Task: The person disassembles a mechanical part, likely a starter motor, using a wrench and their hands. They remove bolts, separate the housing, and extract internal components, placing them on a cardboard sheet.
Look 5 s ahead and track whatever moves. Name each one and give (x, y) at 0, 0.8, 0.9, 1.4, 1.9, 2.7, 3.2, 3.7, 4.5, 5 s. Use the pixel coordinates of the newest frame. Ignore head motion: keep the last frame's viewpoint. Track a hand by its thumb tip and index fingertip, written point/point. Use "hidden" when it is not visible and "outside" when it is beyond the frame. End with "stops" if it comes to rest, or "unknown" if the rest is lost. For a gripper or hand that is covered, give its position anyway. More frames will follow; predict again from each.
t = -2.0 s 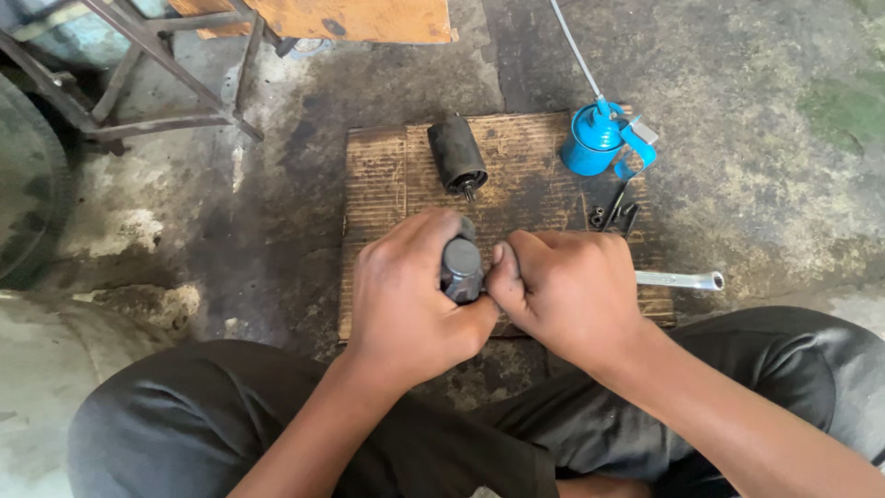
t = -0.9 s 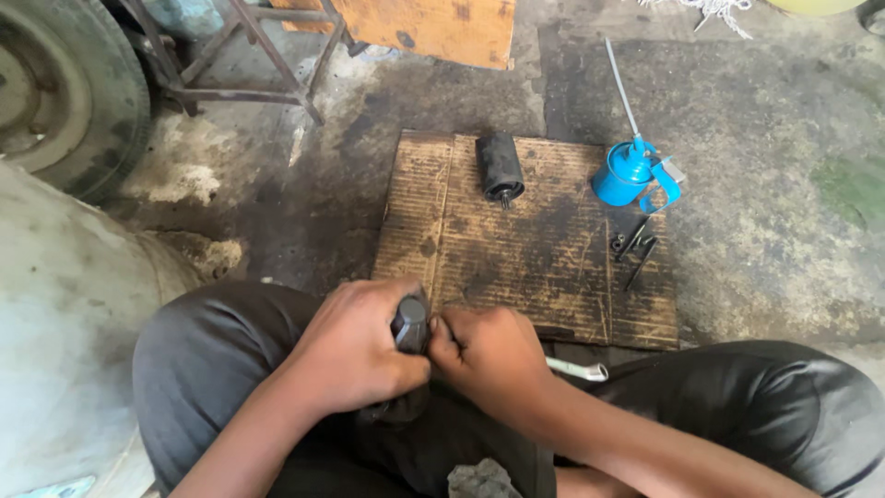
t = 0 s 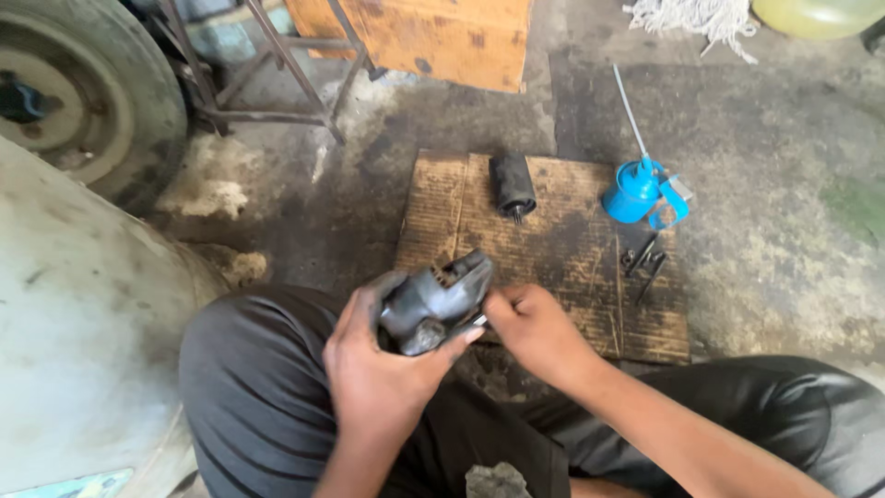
grey metal starter motor housing: (434, 304) (500, 241) (496, 240) (489, 245) (485, 270) (454, 253) (462, 252) (506, 245) (491, 207) (509, 212)
silver ring wrench: hidden (623, 384) (620, 371) (607, 302) (593, 228) (541, 255) (542, 268) (651, 211) (606, 345) (581, 295)
long steel socket: (476, 321) (527, 272) (524, 271) (520, 271) (512, 273) (500, 276) (499, 284) (542, 279) (522, 249) (513, 257)
left hand: (470, 335)/(404, 283) (517, 281)/(476, 211) (512, 282)/(470, 211) (508, 286)/(466, 218) (474, 288)/(497, 271) (449, 280)/(442, 239) (460, 276)/(451, 229) (483, 254)/(504, 236) (509, 232)/(478, 181) (500, 207)/(482, 188)
right hand: (490, 299)/(494, 330) (550, 242)/(538, 273) (552, 242)/(550, 270) (547, 237)/(546, 261) (511, 261)/(512, 260) (518, 241)/(532, 262) (519, 253)/(532, 271) (575, 256)/(596, 271) (535, 230)/(552, 265) (542, 231)/(545, 263)

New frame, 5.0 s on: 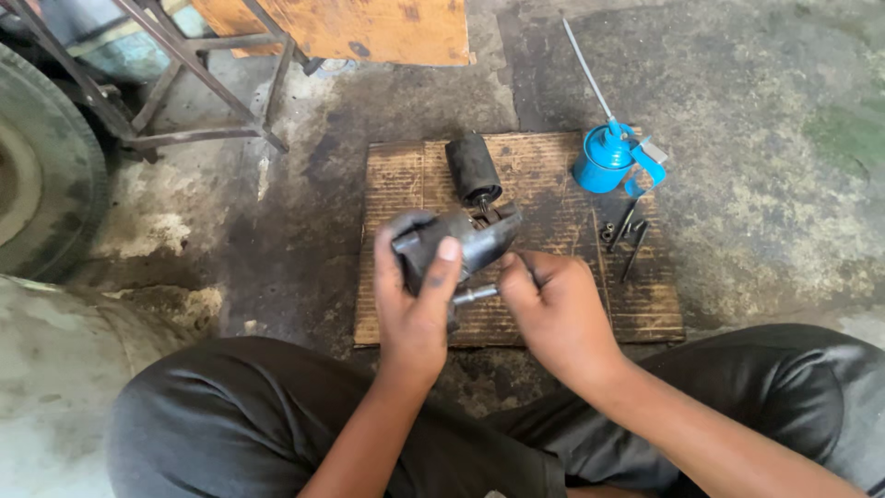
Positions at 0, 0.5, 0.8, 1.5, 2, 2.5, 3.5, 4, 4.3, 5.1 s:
grey metal starter motor housing: (463, 246) (468, 261) (462, 268) (460, 295) (461, 299) (471, 293) (427, 277) (444, 279) (436, 260) (431, 276)
silver ring wrench: (555, 337) (532, 282) (531, 304) (601, 321) (634, 272) (643, 269) (574, 433) hidden hidden (568, 331)
long steel socket: (477, 293) (479, 300) (480, 313) (471, 335) (481, 352) (477, 329) (472, 299) hidden hidden hidden
left hand: (450, 246)/(428, 218) (415, 237)/(420, 210) (429, 252)/(440, 216) (420, 257)/(441, 263) (402, 272)/(451, 264) (409, 263)/(451, 255) (419, 285)/(392, 264) (455, 287)/(414, 258) (450, 268)/(412, 246) (408, 231)/(427, 245)
right hand: (507, 259)/(516, 294) (507, 264)/(519, 296) (506, 280)/(524, 302) (487, 304)/(514, 320) (494, 310)/(527, 313) (496, 308)/(534, 308) (486, 265)/(495, 293) (496, 262)/(507, 294) (491, 244)/(500, 270) (438, 250)/(449, 249)

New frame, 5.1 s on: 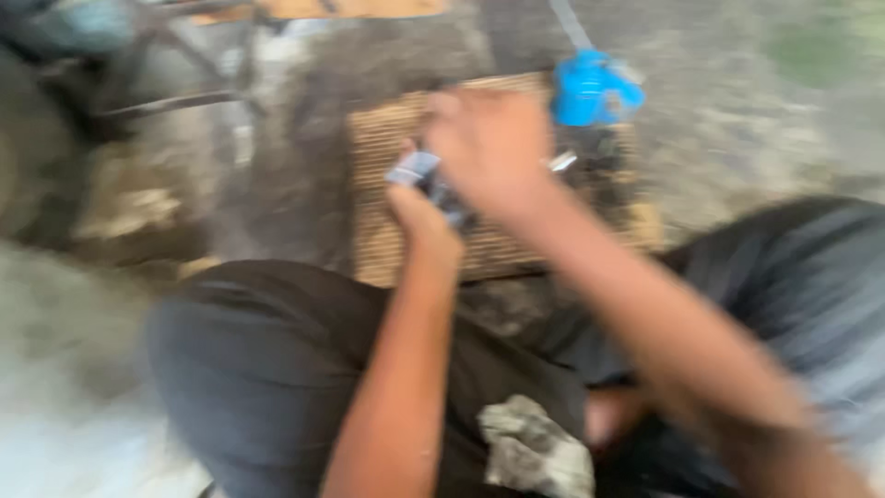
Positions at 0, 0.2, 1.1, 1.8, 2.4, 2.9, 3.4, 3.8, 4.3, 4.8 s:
grey metal starter motor housing: (426, 183) (423, 159) (404, 148) (413, 152) (416, 153) (419, 148) (436, 159) (427, 161) stops
silver ring wrench: (560, 163) (593, 161) (523, 129) (437, 48) stops
long steel socket: hidden (443, 112) (492, 68) (441, 172) (443, 167) (457, 182) (461, 188) (456, 156) (447, 156) (443, 159)
left hand: (401, 138)/(420, 154) (371, 134)/(407, 131) (348, 135)/(382, 122) (361, 133)/(386, 131) (372, 132)/(389, 132) (392, 128)/(399, 136) (404, 129)/(419, 135) (375, 140)/(412, 129) (377, 143)/(410, 132) (369, 140)/(404, 123)
right hand: (435, 129)/(445, 132) (473, 69)/(484, 89) (507, 69)/(514, 70) (458, 154)/(460, 153) (454, 146)/(460, 152) (461, 159)/(462, 181) (463, 173)/(478, 180) (442, 172)/(454, 151) (442, 170)/(432, 144) (455, 155)/(452, 130)

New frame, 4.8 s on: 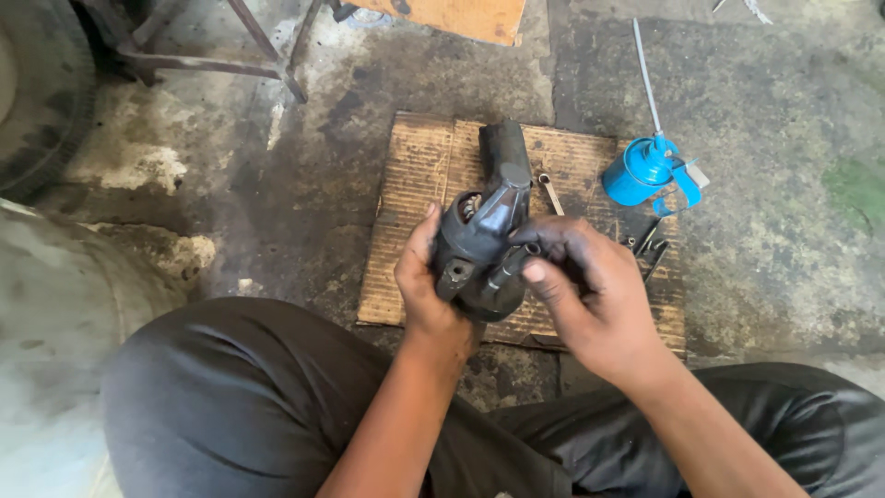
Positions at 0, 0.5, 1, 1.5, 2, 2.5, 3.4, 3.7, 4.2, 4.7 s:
grey metal starter motor housing: (481, 246) (476, 232) (487, 232) (484, 230) (482, 238) (486, 241) (511, 248) (515, 250) (517, 231) (518, 216)
silver ring wrench: (553, 199) (553, 199) (553, 199) (641, 178) hidden hidden (788, 416) (752, 347) (653, 318) hidden
long steel socket: (509, 267) (499, 260) (507, 246) (505, 240) (508, 247) (513, 258) (532, 271) (530, 278) (544, 268) (551, 256)
left hand: (424, 214)/(468, 204) (422, 217)/(485, 194) (435, 211)/(487, 187) (429, 209)/(485, 181) (427, 215)/(482, 195) (431, 214)/(490, 196) (472, 221)/(489, 214) (471, 220)/(499, 217) (483, 218)/(486, 217) (492, 209)/(484, 203)
right hand: (524, 267)/(527, 239) (530, 277)/(521, 236) (570, 227)/(588, 206) (611, 213)/(608, 201) (640, 263)/(627, 228) (624, 289)/(617, 255) (550, 248)/(568, 273) (544, 264)/(571, 282) (566, 237)/(581, 264) (573, 220)/(581, 253)

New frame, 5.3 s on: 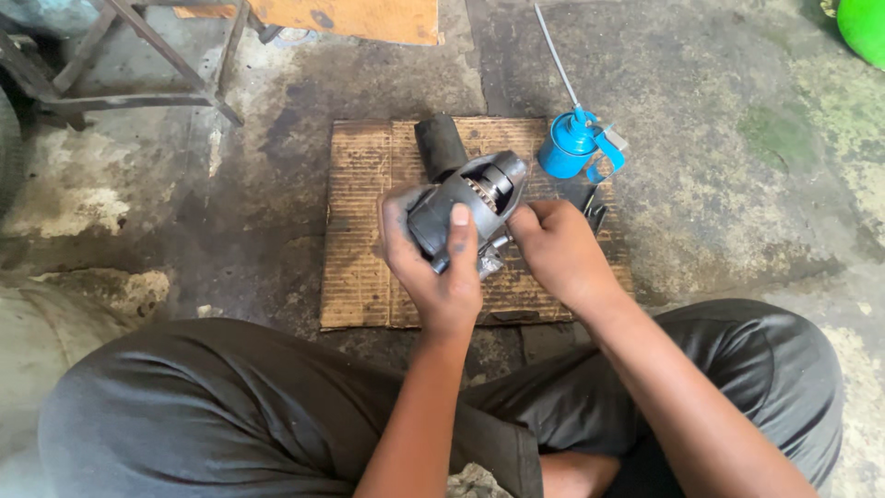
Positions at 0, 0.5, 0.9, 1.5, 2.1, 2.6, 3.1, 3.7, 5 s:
grey metal starter motor housing: (470, 210) (456, 228) (461, 223) (462, 212) (466, 230) (466, 214) (458, 231) (417, 235) (412, 233)
silver ring wrench: hidden (602, 217) (553, 212) (543, 234) (533, 256) (557, 237) (584, 215) (510, 210) (460, 241)
long steel socket: (501, 242) (474, 264) (504, 237) (497, 248) (487, 261) (493, 253) (475, 299) (582, 122) (507, 220)
left hand: (466, 208)/(436, 195) (409, 195)/(434, 193) (416, 200)/(447, 197) (441, 208)/(433, 201) (430, 190)/(455, 197) (433, 193)/(435, 198) (418, 194)/(441, 207) (361, 207)/(398, 199) (360, 212)/(401, 208)
right hand: (512, 207)/(519, 239) (495, 231)/(511, 242) (527, 199)/(540, 223) (509, 208)/(522, 234) (510, 231)/(529, 248) (513, 213)/(524, 247) (504, 279)/(529, 284) (594, 142)/(577, 161) (499, 217)/(506, 231)

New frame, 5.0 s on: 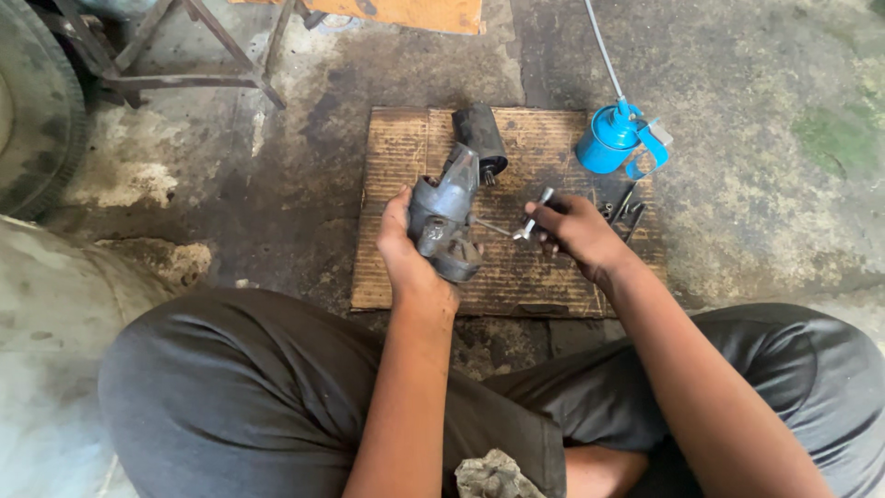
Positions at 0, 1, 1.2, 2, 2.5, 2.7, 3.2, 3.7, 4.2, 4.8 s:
grey metal starter motor housing: (445, 216) (444, 213) (448, 215) (467, 215) (471, 211) (471, 211) (475, 211) (480, 214) (477, 212) (474, 210)
silver ring wrench: (491, 227) (457, 327) (457, 327) (457, 327) (457, 327) (457, 327) (457, 327) hidden hidden hidden
long steel socket: (538, 210) (519, 233) (489, 240) (491, 242) (494, 239) (496, 239) (501, 240) (504, 245) (498, 246) (498, 230)
left hand: (397, 192)/(436, 191) (399, 199)/(426, 194) (402, 191)/(423, 181) (427, 189)/(445, 187) (433, 186)/(453, 187) (434, 183)/(452, 185) (441, 184)/(455, 191) (450, 185)/(457, 193) (446, 183)/(455, 192) (442, 185)/(456, 191)
right hand: (530, 207)/(536, 221) (535, 230)/(545, 227) (510, 237)/(509, 225) (510, 220)/(517, 222) (518, 219)/(521, 207) (518, 212)/(518, 216) (525, 205)/(528, 208) (525, 211)/(527, 228) (517, 218)/(522, 209) (520, 218)/(522, 198)

